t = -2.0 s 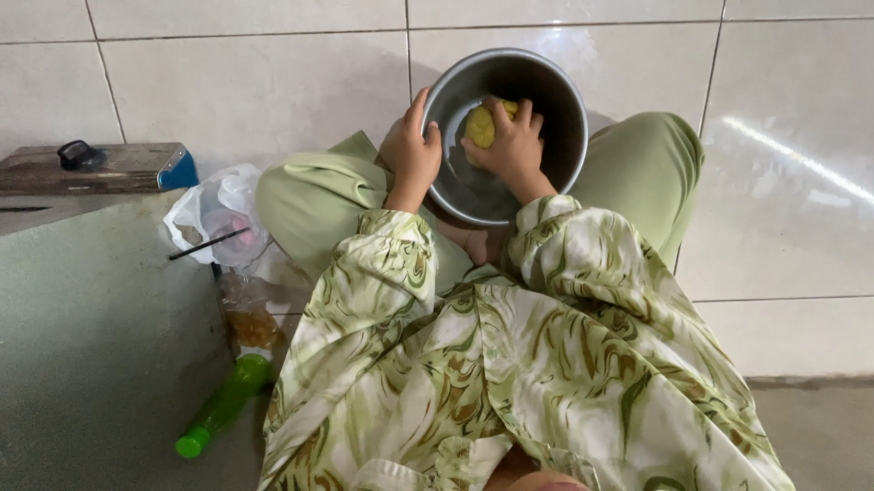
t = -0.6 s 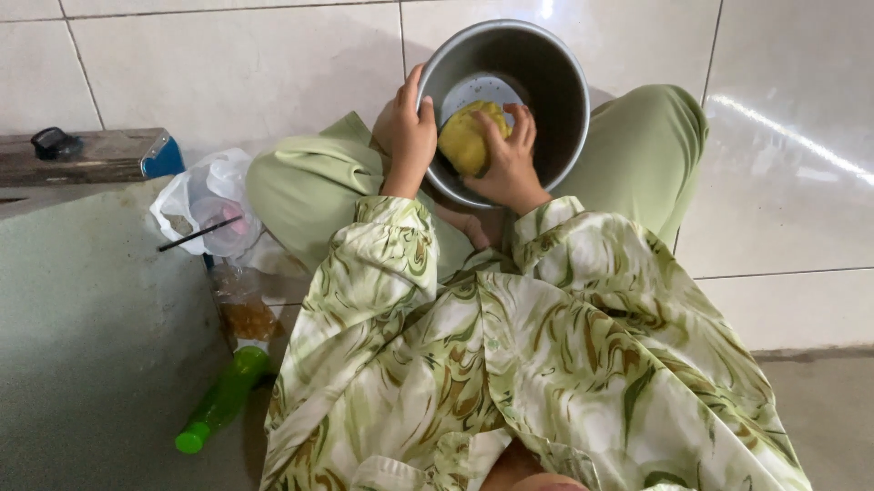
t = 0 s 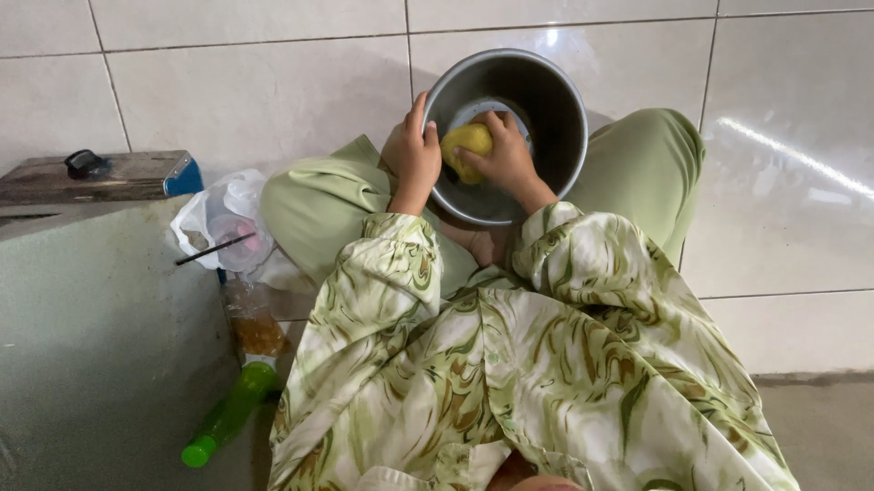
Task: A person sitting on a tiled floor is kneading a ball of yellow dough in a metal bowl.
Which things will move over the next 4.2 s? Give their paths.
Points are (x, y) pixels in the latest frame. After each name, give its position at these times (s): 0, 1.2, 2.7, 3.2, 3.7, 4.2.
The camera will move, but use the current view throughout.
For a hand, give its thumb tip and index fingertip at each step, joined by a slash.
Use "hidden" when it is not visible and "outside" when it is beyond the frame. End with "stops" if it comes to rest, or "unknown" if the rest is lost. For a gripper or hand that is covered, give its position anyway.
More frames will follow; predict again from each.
yellow dough ball: (468, 150) (474, 168) (493, 141) (509, 155) (494, 144) (505, 155)
right hand: (462, 154)/(473, 123) (451, 187)/(465, 157) (466, 145)/(473, 117) (503, 147)/(504, 120) (473, 149)/(482, 129) (498, 145)/(500, 122)

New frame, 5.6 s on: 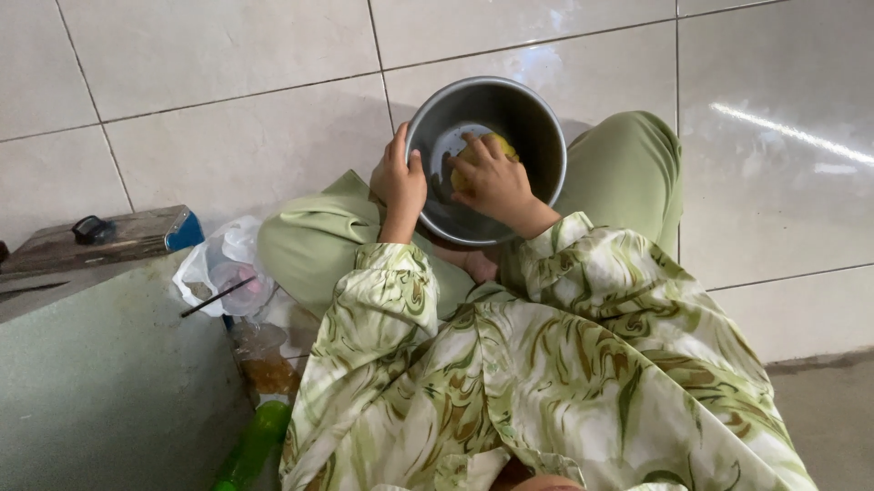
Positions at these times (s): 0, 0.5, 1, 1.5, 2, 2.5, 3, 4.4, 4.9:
yellow dough ball: (482, 164) (483, 154) (467, 151) (479, 169) (480, 156) (477, 174) (472, 165) (493, 170) (495, 171)
left hand: (413, 152)/(405, 121) (414, 148)/(407, 118) (412, 150)/(403, 120) (413, 147)/(405, 117) (414, 151)/(406, 119) (418, 153)/(410, 121) (416, 156)/(408, 121) (508, 178)/(507, 150) (527, 186)/(507, 149)
right hand: (460, 195)/(453, 159) (456, 169)/(493, 123) (456, 183)/(462, 137) (460, 199)/(455, 149) (467, 156)/(468, 119) (455, 201)/(454, 163) (451, 154)/(465, 136) (535, 131)/(540, 108) (533, 128)/(534, 109)

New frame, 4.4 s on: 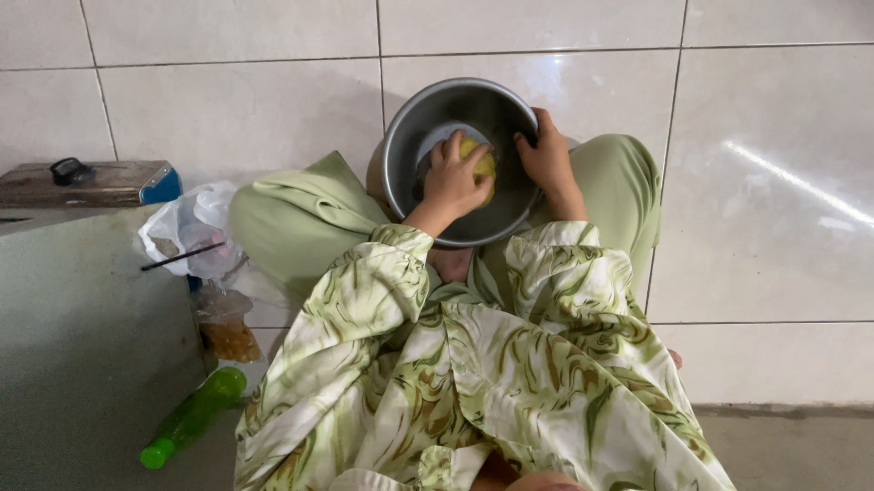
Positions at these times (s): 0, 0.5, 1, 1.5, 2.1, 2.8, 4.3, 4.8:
yellow dough ball: (471, 169) (476, 171) (464, 174) (478, 163) (465, 156) (452, 174) (464, 166) (468, 158)
left hand: (484, 179)/(488, 151) (504, 190)/(491, 151) (489, 196)/(481, 152) (499, 166)/(498, 144) (488, 187)/(482, 134) (443, 176)/(442, 154) (457, 166)/(456, 148) (484, 173)/(478, 127)

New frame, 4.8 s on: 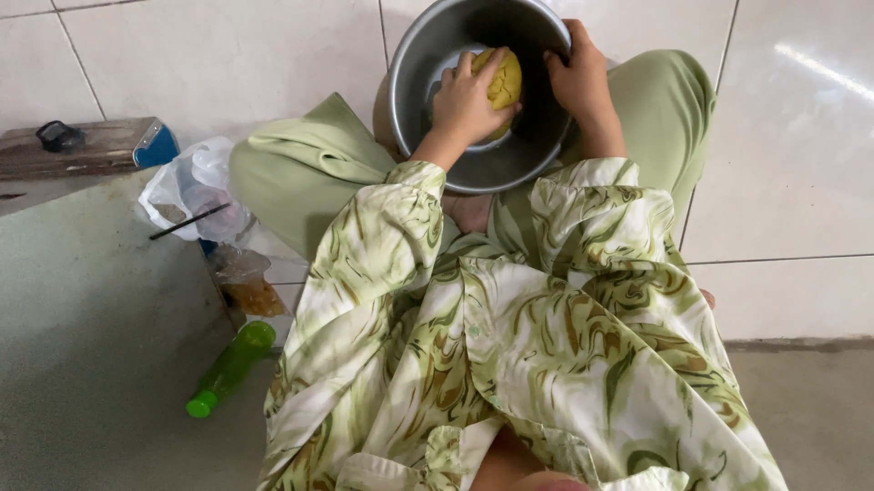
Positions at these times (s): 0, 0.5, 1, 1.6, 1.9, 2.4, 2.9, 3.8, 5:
yellow dough ball: (493, 90) (493, 106) (501, 92) (492, 96) (494, 89) (489, 108) (487, 86) (490, 90) (476, 85)
left hand: (512, 107)/(505, 49) (478, 131)/(486, 63) (509, 54)/(501, 36) (528, 121)/(516, 72) (521, 109)/(516, 64) (472, 106)/(491, 76) (498, 78)/(493, 42) (504, 39)/(495, 35) (487, 95)/(513, 67)

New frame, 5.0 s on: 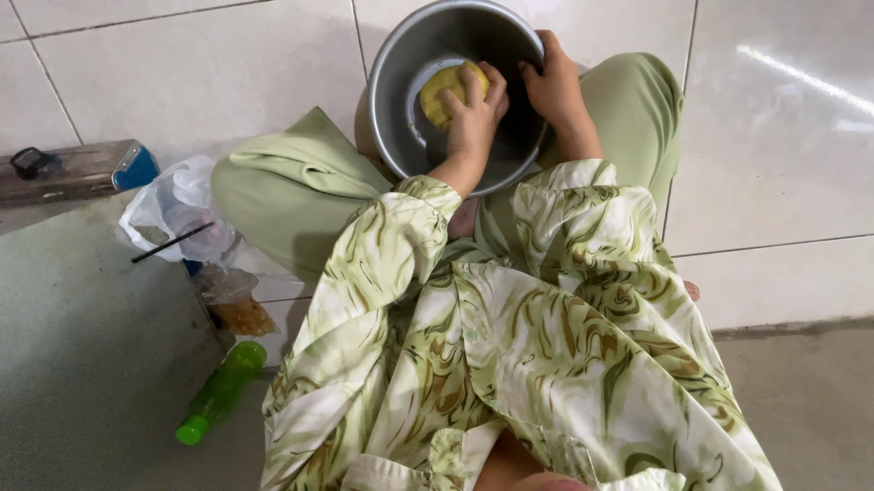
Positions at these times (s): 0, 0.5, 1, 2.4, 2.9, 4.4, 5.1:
yellow dough ball: (455, 95) (480, 119) (472, 90) (485, 106) (490, 98) (461, 120) (470, 113)
left hand: (466, 105)/(490, 77) (488, 132)/(492, 86) (496, 92)/(476, 56) (483, 74)/(469, 67) (512, 138)/(493, 72) (482, 103)/(474, 74) (490, 83)/(483, 80)

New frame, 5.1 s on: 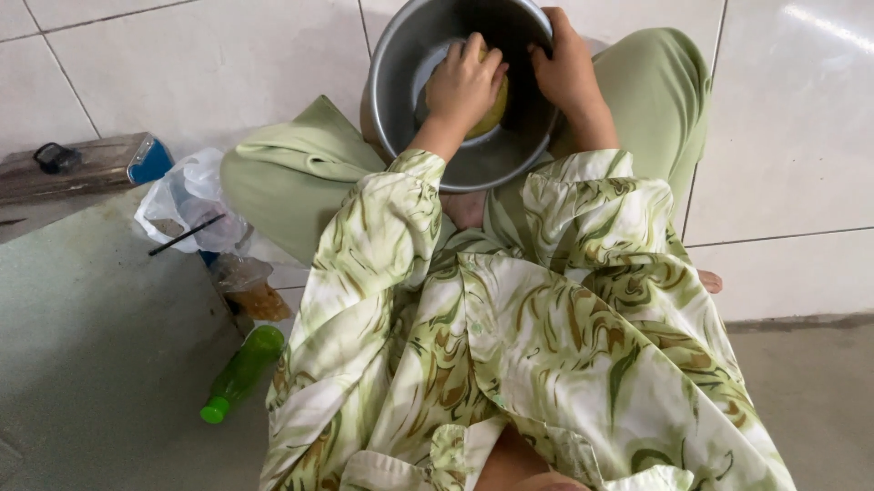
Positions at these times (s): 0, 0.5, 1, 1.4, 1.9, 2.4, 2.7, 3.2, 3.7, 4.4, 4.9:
yellow dough ball: (477, 95) (475, 114) (482, 106) (475, 94) (477, 77) (483, 99) (472, 112) (472, 105) (478, 102) (479, 98) (465, 120)
left hand: (498, 64)/(491, 60) (465, 54)/(455, 63) (478, 60)/(475, 57) (498, 101)/(509, 70) (501, 110)/(508, 55) (525, 111)/(495, 71) (523, 86)/(518, 71) (518, 122)/(522, 77) (518, 118)/(515, 59) (515, 119)/(519, 58) (488, 140)/(485, 100)

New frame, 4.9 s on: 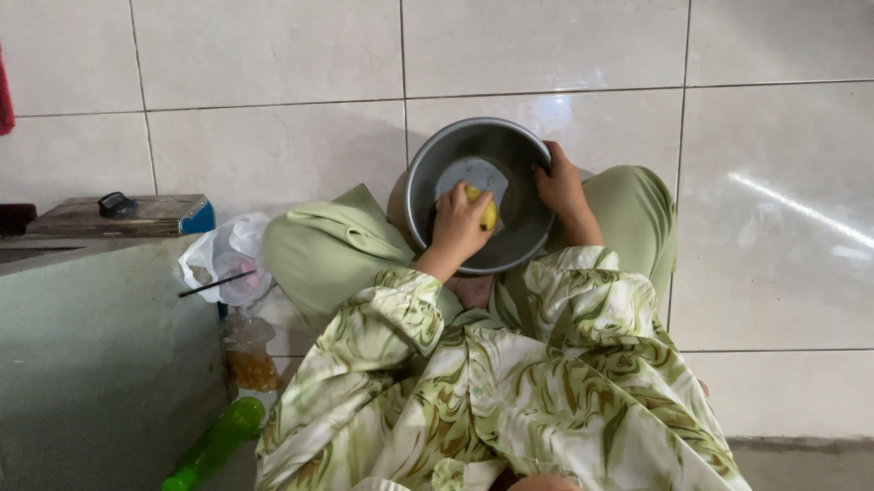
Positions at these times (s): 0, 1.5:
yellow dough ball: (472, 210) (491, 191)
left hand: (490, 227)/(489, 196) (504, 180)/(502, 170)

